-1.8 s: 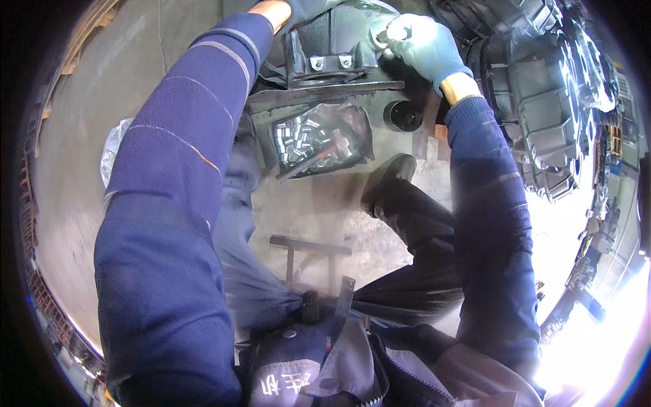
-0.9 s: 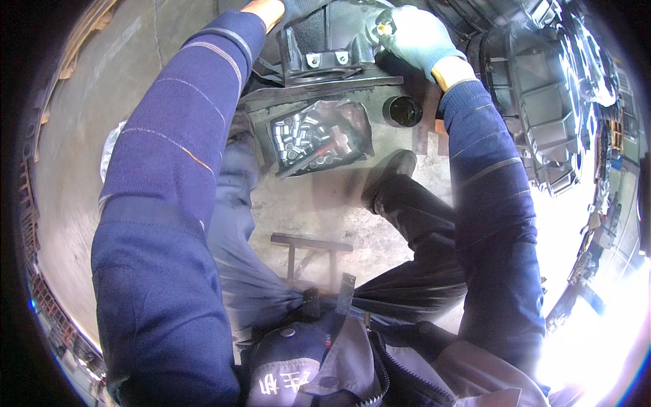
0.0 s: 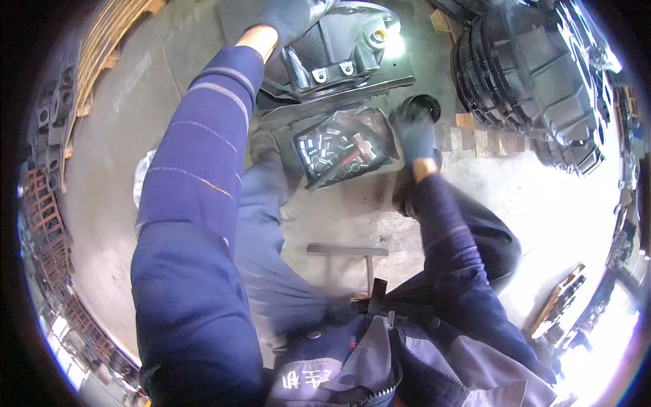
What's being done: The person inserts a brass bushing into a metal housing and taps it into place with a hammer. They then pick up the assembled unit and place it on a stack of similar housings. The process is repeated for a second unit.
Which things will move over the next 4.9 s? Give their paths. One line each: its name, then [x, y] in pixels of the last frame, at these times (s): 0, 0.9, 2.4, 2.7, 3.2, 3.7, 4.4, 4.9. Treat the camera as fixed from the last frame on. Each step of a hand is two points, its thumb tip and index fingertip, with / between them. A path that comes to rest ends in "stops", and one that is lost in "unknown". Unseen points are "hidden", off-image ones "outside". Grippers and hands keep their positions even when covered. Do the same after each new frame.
red-handled hammer: [349, 159] [354, 158] [411, 45] [460, 14] [377, 152] [355, 165] stops
gray metal bell housing: [331, 49] [330, 50] [334, 46] [333, 48] [321, 68] [320, 67] [330, 52] [330, 50]
right hand: [391, 115]/[400, 110] [326, 173]/[322, 182] [421, 92]/[434, 93] [448, 80]/[457, 84] [373, 179]/[370, 186] [351, 143]/[358, 133] [352, 122]/[354, 119] [381, 35]/[392, 20]

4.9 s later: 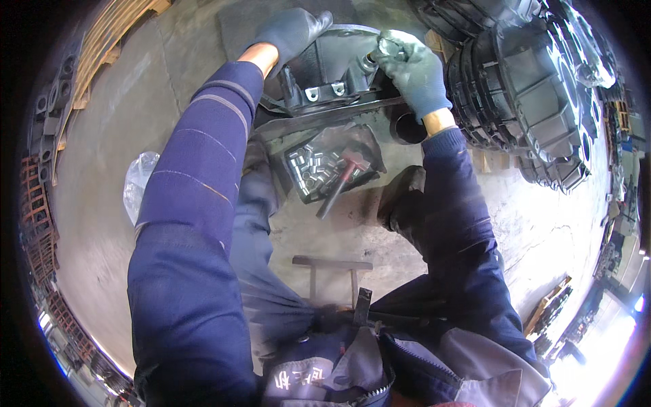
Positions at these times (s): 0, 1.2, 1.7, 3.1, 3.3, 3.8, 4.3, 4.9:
red-handled hammer: [344, 179] [397, 149] [409, 70] hidden [446, 59] [498, 39] [576, 38] [479, 44]
steel bushing driver: [388, 47] [377, 64] stops
right hand: [375, 56]/[386, 42] [392, 176]/[383, 180] [418, 118]/[431, 108] [537, 52]/[526, 36] [436, 97]/[448, 101] [452, 79]/[462, 82] [495, 51]/[486, 55] [438, 98]/[445, 94]

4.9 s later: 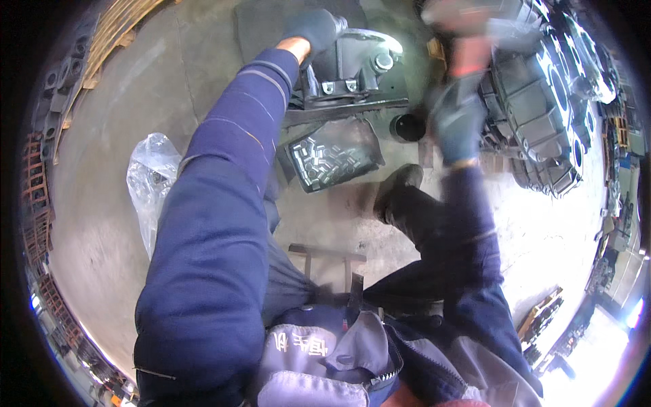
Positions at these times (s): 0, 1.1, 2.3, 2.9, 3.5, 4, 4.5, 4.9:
brass bushing: hidden hidden hidden [380, 70] [377, 81] [384, 95] [521, 256] [557, 350]
red-handled hammer: [470, 49] [458, 51] [343, 163] [343, 163] [343, 163] hidden hidden hidden
gray metal bell housing: [341, 65] [342, 66] [342, 68] [344, 69] [347, 85] [349, 86] [475, 202] [552, 293]
left hand: [339, 22]/[327, 25] [342, 20]/[328, 28] [342, 24]/[329, 28] [344, 25]/[326, 38] [343, 62]/[333, 56] [350, 79]/[338, 72] [530, 248]/[515, 217] [573, 352]/[578, 333]
right hand: [435, 95]/[441, 93] [436, 93]/[442, 91] [379, 66]/[393, 59] [356, 150]/[360, 148] [338, 118]/[347, 105] [378, 124]/[354, 123] [460, 253]/[449, 239] [514, 327]/[513, 308]

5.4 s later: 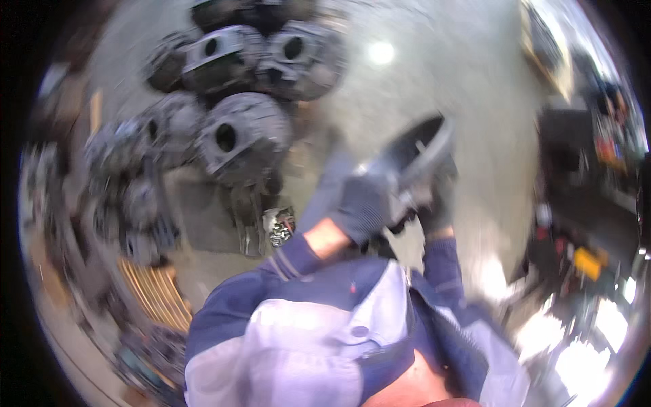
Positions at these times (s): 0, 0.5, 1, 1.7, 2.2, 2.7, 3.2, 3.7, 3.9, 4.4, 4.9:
brass bushing: [415, 163] [458, 71] [435, 8] hidden hidden hidden hidden hidden hidden hidden hidden
gray metal bell housing: [407, 173] [407, 73] [397, 23] [327, 17] [294, 4] [210, 35] [217, 61] stops
left hand: [410, 195]/[398, 182] [432, 72]/[412, 70] [428, 18]/[415, 25] [322, 14]/[314, 27] [245, 121]/[231, 141] [255, 121]/[239, 136] [257, 119]/[248, 133] [262, 119]/[254, 131] [251, 110]/[249, 122] [326, 171]/[335, 177] [321, 321]/[313, 327]
right hand: [442, 181]/[433, 167] [433, 100]/[429, 93] [430, 30]/[420, 30] [346, 7]/[342, 8] outside [213, 24]/[213, 23] [225, 56]/[220, 50] [223, 52]/[215, 46] [237, 39]/[232, 37] [341, 43]/[338, 43] [311, 125]/[309, 120]

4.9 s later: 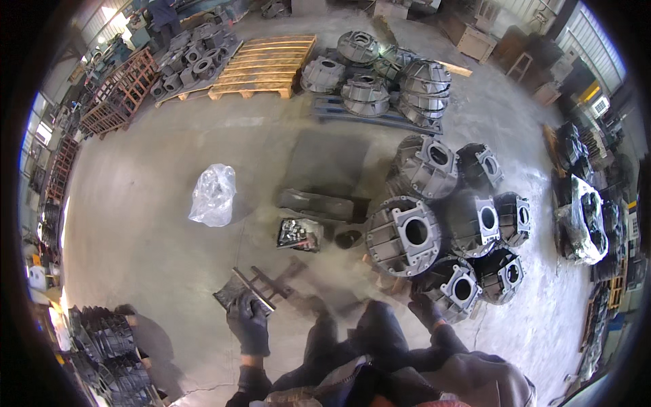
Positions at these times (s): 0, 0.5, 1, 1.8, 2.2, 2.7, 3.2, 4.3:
gray metal bell housing: [323, 74] [323, 74] [323, 74] [323, 74] [323, 74] [323, 74] [326, 71] [337, 157]
left hand: [257, 302]/[252, 293] [208, 268]/[198, 258] [210, 287]/[204, 283] [205, 124]/[203, 118] [219, 110]/[219, 106] [223, 85]/[222, 84] [196, 82]/[193, 83] [199, 59]/[197, 59]
right hand: [410, 306]/[412, 302] [386, 253]/[386, 249] [355, 201]/[354, 202] [333, 123]/[334, 127] [349, 85]/[348, 88] [322, 62]/[326, 69] [316, 63]/[321, 72] [333, 152]/[337, 163]

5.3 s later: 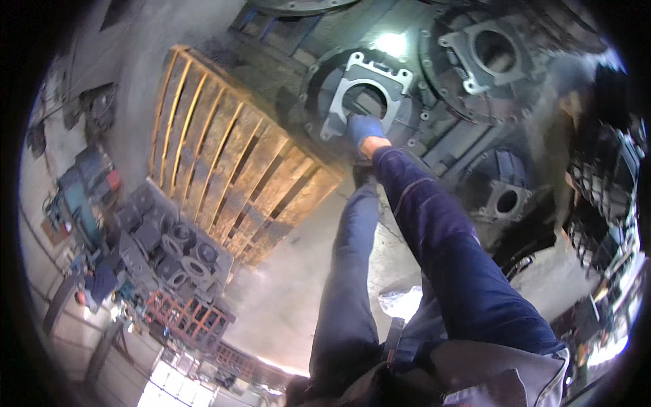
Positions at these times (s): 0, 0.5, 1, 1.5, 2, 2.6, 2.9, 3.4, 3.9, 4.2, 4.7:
gray metal bell housing: [364, 105] [456, 225] [505, 194] [510, 194] [510, 194] [510, 194] hidden hidden hidden hidden hidden
gray metal bell housing: [486, 61] [486, 61] [486, 61] [486, 61] [491, 58] [555, 123] [550, 194] [517, 194] [560, 173] [560, 173] hidden
gray metal bell housing: hidden hidden hidden hidden hidden hidden [493, 72] [493, 72] [481, 62] [483, 71] [553, 210]
left hand: [283, 358]/[279, 357] [258, 335]/[255, 332] [248, 325]/[239, 316] [544, 263]/[550, 242] [460, 124]/[451, 126] [450, 157]/[436, 152] [456, 166]/[445, 161] [452, 174]/[445, 171] [460, 150]/[451, 152] [452, 149]/[441, 150] [430, 188]/[418, 178]
right hand: [346, 132]/[353, 126] [462, 229]/[471, 222] [497, 201]/[503, 201] [522, 192]/[526, 186] [449, 62]/[458, 62] [541, 137]/[543, 129] [538, 197]/[543, 199] [500, 206]/[502, 205] [458, 77]/[470, 75] [464, 75]/[471, 76] [539, 227]/[546, 215]

